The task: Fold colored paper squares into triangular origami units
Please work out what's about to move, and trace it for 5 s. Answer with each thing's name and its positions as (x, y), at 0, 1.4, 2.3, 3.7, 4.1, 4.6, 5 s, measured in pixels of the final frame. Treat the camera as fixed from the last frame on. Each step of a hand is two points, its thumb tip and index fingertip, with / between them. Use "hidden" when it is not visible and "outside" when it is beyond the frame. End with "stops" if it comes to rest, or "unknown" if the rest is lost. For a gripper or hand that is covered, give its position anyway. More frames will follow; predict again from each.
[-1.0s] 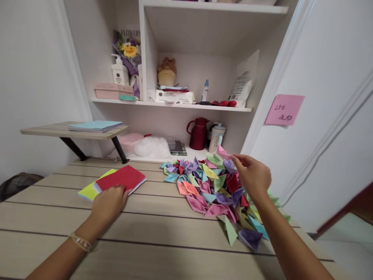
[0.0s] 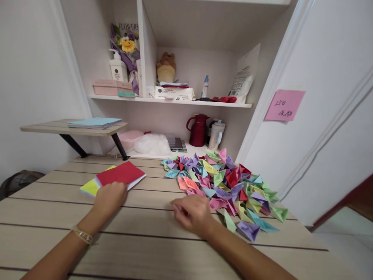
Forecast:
red paper square: (121, 175) (166, 191) (164, 188) (162, 191) (164, 187) (164, 200) (166, 190)
left hand: (126, 187)/(122, 194) (153, 193)/(153, 180) (160, 196)/(159, 189) (165, 209)/(165, 196) (161, 197)/(148, 177) (161, 200)/(164, 194) (164, 206)/(164, 195)
right hand: (178, 208)/(173, 208) (177, 198)/(175, 191) unknown

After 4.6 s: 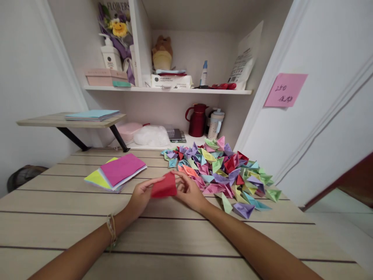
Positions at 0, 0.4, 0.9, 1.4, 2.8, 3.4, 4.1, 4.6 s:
red paper square: (164, 186) (166, 177) (170, 205) (164, 192) (165, 183) (167, 185) (169, 185) (170, 187)
left hand: (162, 186)/(164, 181) (164, 191)/(164, 182) (165, 191)/(159, 175) (155, 180)/(146, 176) (165, 191)/(160, 175) (165, 188)/(166, 187) (165, 188)/(165, 184) (164, 191)/(165, 187)
right hand: (172, 193)/(171, 174) (173, 186)/(173, 189) (175, 182)/(172, 185) (170, 206)/(168, 178) (173, 185)/(172, 181) (172, 186)/(172, 193) (172, 188)/(174, 190) (174, 187)/(176, 192)

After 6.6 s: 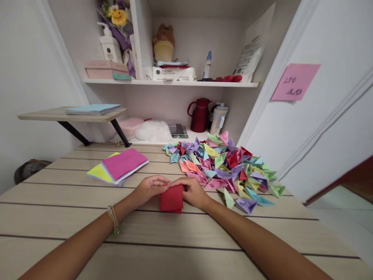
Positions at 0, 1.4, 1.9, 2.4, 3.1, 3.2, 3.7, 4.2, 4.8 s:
red paper square: (172, 199) (170, 183) (169, 182) (171, 180) (165, 183) (167, 182) (166, 189) (164, 201) (164, 204)
left hand: (168, 189)/(169, 183) (164, 181)/(166, 179) (163, 180)/(161, 178) (167, 185)/(167, 177) (165, 187)/(166, 181) (166, 189)/(167, 180) (167, 196)/(165, 181) (165, 203)/(165, 192) (161, 208)/(162, 193)
right hand: (177, 192)/(168, 188) (176, 179)/(174, 181) (178, 180)/(177, 179) (175, 182)/(171, 174) (172, 186)/(168, 183) (171, 188)/(168, 183) (173, 195)/(169, 186) (172, 199)/(167, 189) (171, 208)/(168, 202)

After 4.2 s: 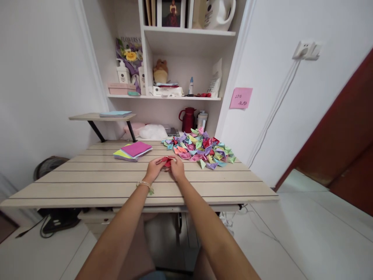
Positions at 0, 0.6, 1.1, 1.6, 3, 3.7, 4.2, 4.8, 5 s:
right hand: (170, 161)/(167, 157) (170, 164)/(168, 162) (167, 163)/(165, 161) (171, 160)/(171, 157) (164, 169)/(164, 164) (170, 160)/(166, 162) (169, 164)/(166, 169) (170, 164)/(165, 161) (172, 165)/(165, 161)

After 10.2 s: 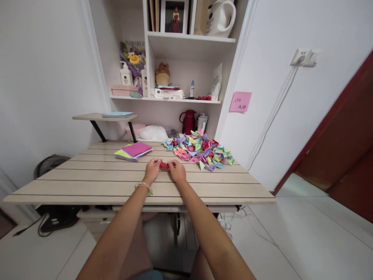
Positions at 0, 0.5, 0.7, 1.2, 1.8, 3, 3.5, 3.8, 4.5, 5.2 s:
right hand: (170, 163)/(168, 165) (162, 169)/(165, 167) (163, 169)/(166, 167) (164, 167)/(166, 166) (167, 166)/(165, 165) (166, 168)/(165, 161) (167, 167)/(166, 165) stops

